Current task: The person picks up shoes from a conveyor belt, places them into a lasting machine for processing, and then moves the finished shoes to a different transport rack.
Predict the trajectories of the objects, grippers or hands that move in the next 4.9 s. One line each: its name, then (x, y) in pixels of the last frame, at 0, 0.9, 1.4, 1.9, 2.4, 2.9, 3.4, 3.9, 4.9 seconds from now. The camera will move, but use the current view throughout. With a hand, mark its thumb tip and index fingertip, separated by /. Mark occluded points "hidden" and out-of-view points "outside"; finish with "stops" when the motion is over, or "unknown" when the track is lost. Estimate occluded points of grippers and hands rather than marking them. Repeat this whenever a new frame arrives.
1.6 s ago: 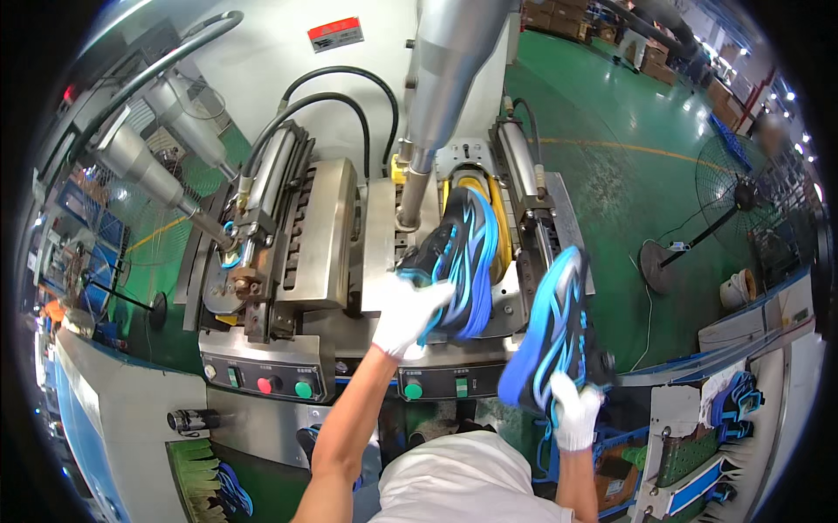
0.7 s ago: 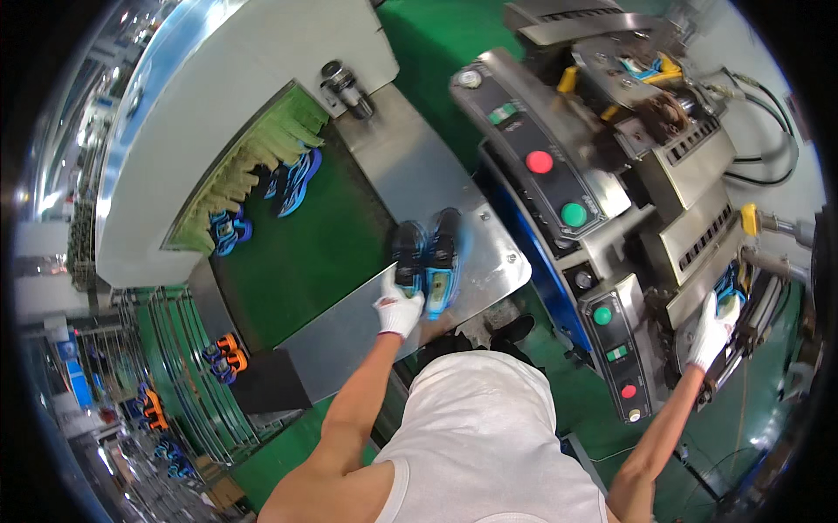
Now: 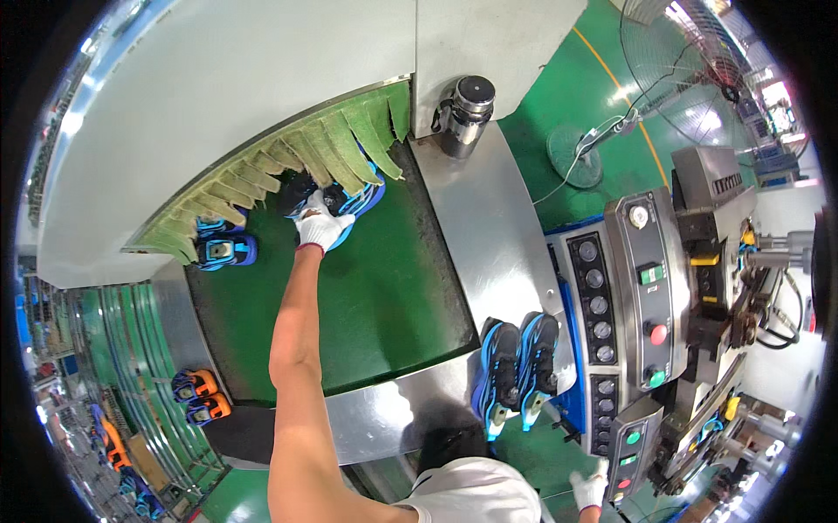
black and blue sneaker: (338, 205) (623, 433) (688, 445) (665, 429) (674, 433) (664, 437) (689, 432) (687, 432) (741, 268)
black and blue sneaker: (744, 264) (744, 264) (744, 264) (744, 264) (744, 264) (744, 264) (744, 264) (729, 271) (683, 298)
left hand: (350, 218)/(319, 190) (657, 405)/(699, 380) (671, 349)/(682, 317) (606, 359)/(612, 327) (593, 362)/(590, 329) (508, 376)/(485, 349) (543, 351)/(539, 317) (704, 264)/(714, 235) (616, 308)/(613, 259)
right hand: (574, 477)/(600, 457) (607, 455)/(601, 435) (663, 473)/(670, 447) (650, 462)/(646, 451) (656, 467)/(658, 451) (650, 479)/(650, 462) (653, 461)/(659, 454) (644, 465)/(651, 453) (726, 252)/(728, 259)

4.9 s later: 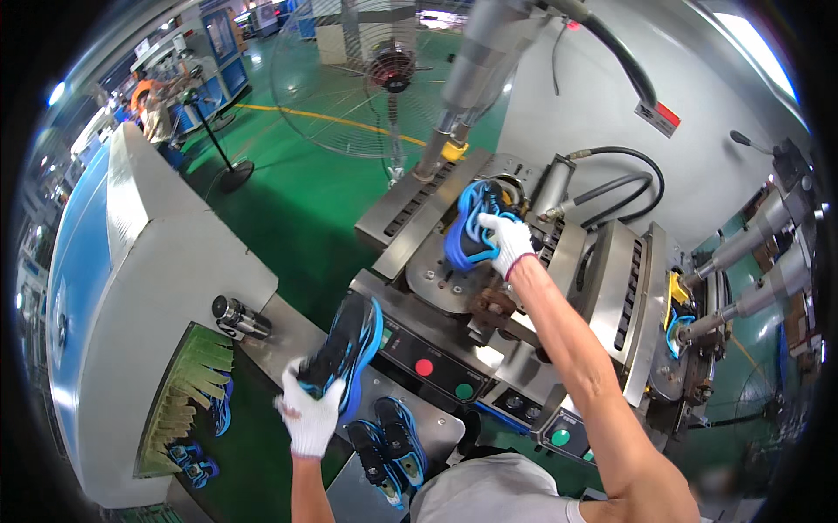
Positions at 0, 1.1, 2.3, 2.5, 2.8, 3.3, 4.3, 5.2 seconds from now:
black and blue sneaker: (376, 463) (376, 463) (369, 459) outside outside hidden hidden hidden
black and blue sneaker: (479, 225) (474, 245) (486, 215) stops
black and blue sneaker: (343, 353) (340, 498) (323, 483) (310, 475) (480, 518) hidden hidden hidden
black and blue sneaker: (200, 471) (200, 471) (200, 471) (200, 471) (200, 471) (200, 471) (200, 471) (230, 484)
left hand: (340, 386)/(305, 362) (364, 506)/(330, 508) (318, 486)/(310, 489) (301, 491)/(302, 480) outside/(455, 500) outside (311, 488)/(301, 480) (220, 486)/(216, 485)
right hand: (480, 220)/(490, 220) (457, 220)/(468, 213) (375, 452)/(381, 445) (384, 494)/(394, 466) outside unknown

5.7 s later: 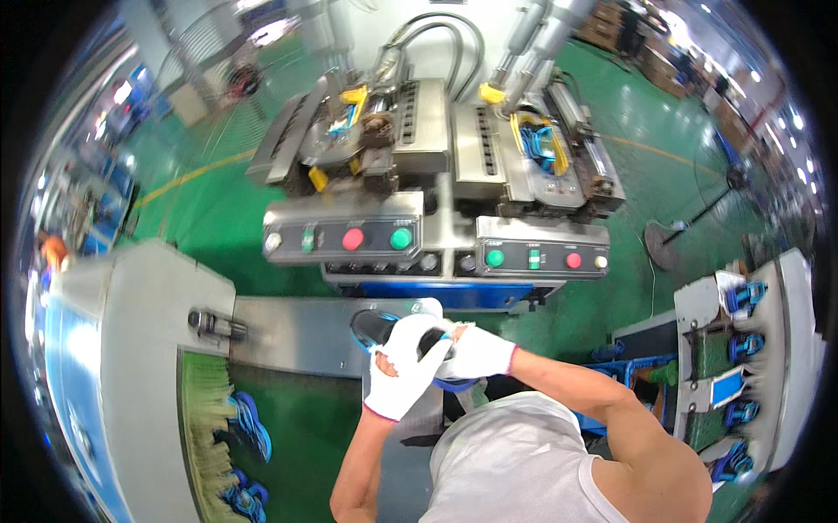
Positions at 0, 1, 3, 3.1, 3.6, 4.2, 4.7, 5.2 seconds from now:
black and blue sneaker: (538, 141) (535, 146) (362, 365) stops
black and blue sneaker: (343, 120) (343, 120) (343, 120) (343, 120) (343, 120) (343, 120) (355, 138) (356, 135)
black and blue sneaker: (439, 356) (628, 257) hidden hidden (553, 118) stops
black and blue sneaker: (249, 425) hidden (256, 413) (270, 425) (361, 370) (473, 223) (466, 208) (478, 211)
left hand: (438, 343)/(430, 322) (526, 142)/(508, 142) (268, 420)/(248, 426) (278, 424)/(258, 432) (368, 380)/(355, 360) (340, 171)/(329, 150) (353, 160)/(339, 145) (354, 125)/(334, 113)
right hand: (435, 368)/(438, 336) (616, 315)/(623, 320) (530, 333)/(527, 297) (484, 340)/(481, 302) (381, 387)/(362, 358) (517, 237)/(483, 215) (504, 218)/(473, 197) (500, 225)/(501, 216)

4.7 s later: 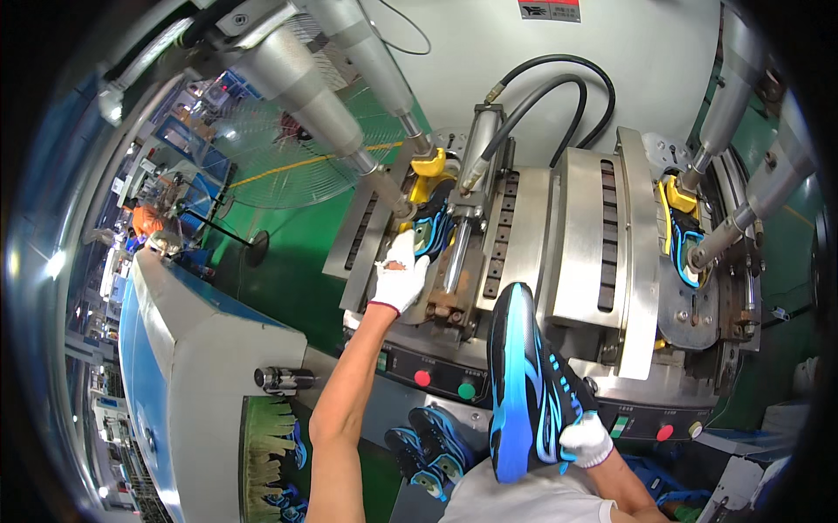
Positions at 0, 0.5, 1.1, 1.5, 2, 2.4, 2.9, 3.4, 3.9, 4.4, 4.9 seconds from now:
black and blue sneaker: (415, 462) (415, 462) (415, 462) (415, 462) (415, 462) (415, 462) (417, 455) (516, 519) hidden hidden hidden
black and blue sneaker: (429, 225) (430, 222) (353, 467) (400, 497) (396, 506) (396, 504) (399, 498) (471, 490) outside hidden hidden
black and blue sneaker: (534, 386) (547, 368) (450, 220) (456, 224) (411, 259) (408, 225) stops
left hand: (424, 258)/(409, 234) (426, 212)/(402, 191) (366, 481)/(344, 477) (426, 506)/(405, 509) (422, 507)/(400, 504) (403, 494)/(399, 494) (417, 514)/(396, 507) (465, 504)/(449, 480) outside unknown
right hand: (559, 441)/(545, 380) (563, 419)/(572, 401) (440, 213)/(440, 214) (438, 202)/(454, 201) (396, 291)/(400, 246) (434, 427)/(416, 391) (422, 472)/(436, 444) outside/(535, 508) unknown

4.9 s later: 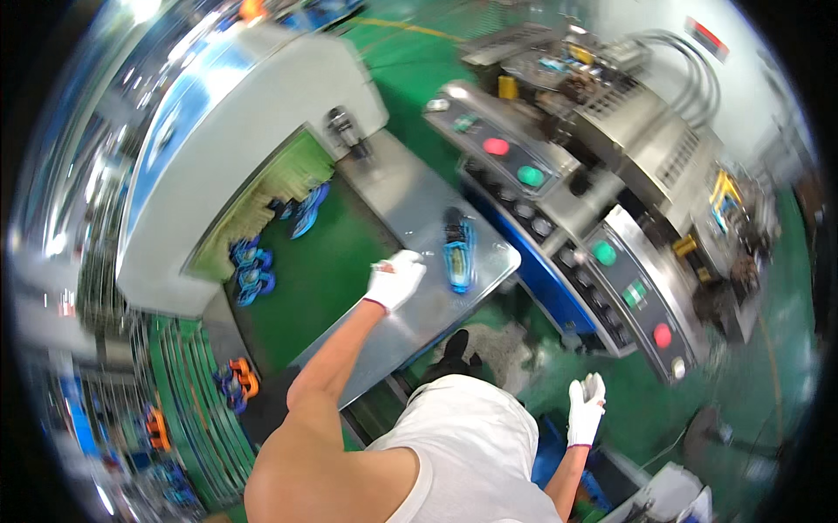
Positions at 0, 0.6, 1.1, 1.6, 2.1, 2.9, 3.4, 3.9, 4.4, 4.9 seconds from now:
black and blue sneaker: (724, 209) (724, 209) (724, 209) (724, 209) (724, 209) (663, 219) (385, 281) (430, 245) (430, 256) (430, 256)
black and blue sneaker: (254, 286) (260, 288) (300, 289) (496, 237) (662, 356) (721, 251) (698, 234) (723, 220) stops
black and blue sneaker: (308, 212) (308, 212) (308, 212) (308, 212) (308, 212) (308, 212) (308, 212) (308, 212) (315, 230) (349, 250)
left hand: (420, 268)/(416, 260) (259, 288)/(237, 289) (274, 283)/(282, 287) (520, 242)/(521, 243) (701, 233)/(695, 207) (615, 223)/(620, 203) (371, 296)/(352, 283) (452, 277)/(425, 258) (315, 236)/(298, 226) (345, 269)/(335, 254)
right hand: (574, 385)/(596, 373) (569, 370)/(587, 356) (475, 299)/(485, 275) (483, 259)/(504, 240) (635, 384)/(644, 374) (717, 261)/(716, 267) (692, 224)/(698, 238) (597, 279)/(614, 243) (550, 345)/(589, 325) (453, 302)/(485, 279)

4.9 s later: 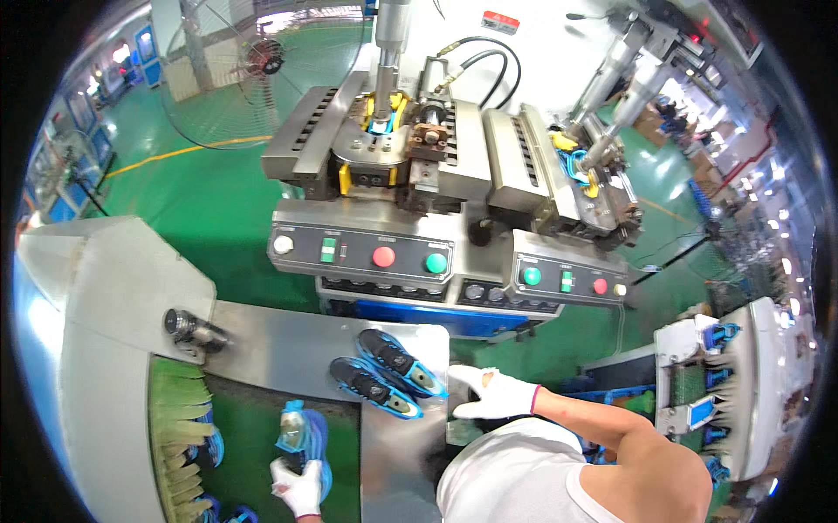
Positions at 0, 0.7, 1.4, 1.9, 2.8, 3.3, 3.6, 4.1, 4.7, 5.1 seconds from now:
black and blue sneaker: (375, 388) (375, 388) (375, 388) (375, 388) (375, 388) (375, 388) (375, 388) (415, 417) (605, 400) (674, 468)
black and blue sneaker: (381, 120) (381, 120) (373, 145) (373, 137) (378, 454) (380, 452) (388, 433) (387, 494) (562, 393) (660, 379)
black and blue sneaker: (304, 447) (533, 258) (533, 197) (518, 188) (367, 151) (397, 256) (397, 256) (397, 256) hidden hidden
left hand: (316, 464)/(290, 458) (368, 225)/(353, 190) (379, 158)/(354, 144) (379, 131)/(339, 121) (404, 460)/(387, 484) (408, 440)/(399, 446) (414, 434)/(400, 441) (404, 497)/(399, 496) (553, 413)/(533, 400) (642, 391)/(647, 359)
right hand: (459, 415)/(451, 372) (541, 301)/(506, 280) (554, 255)/(520, 232) (539, 244)/(528, 234) (363, 150)/(373, 148) (396, 242)/(390, 199) (428, 306)/(400, 270) (432, 402)/(429, 384) (601, 417)/(596, 415) (651, 471)/(659, 488)

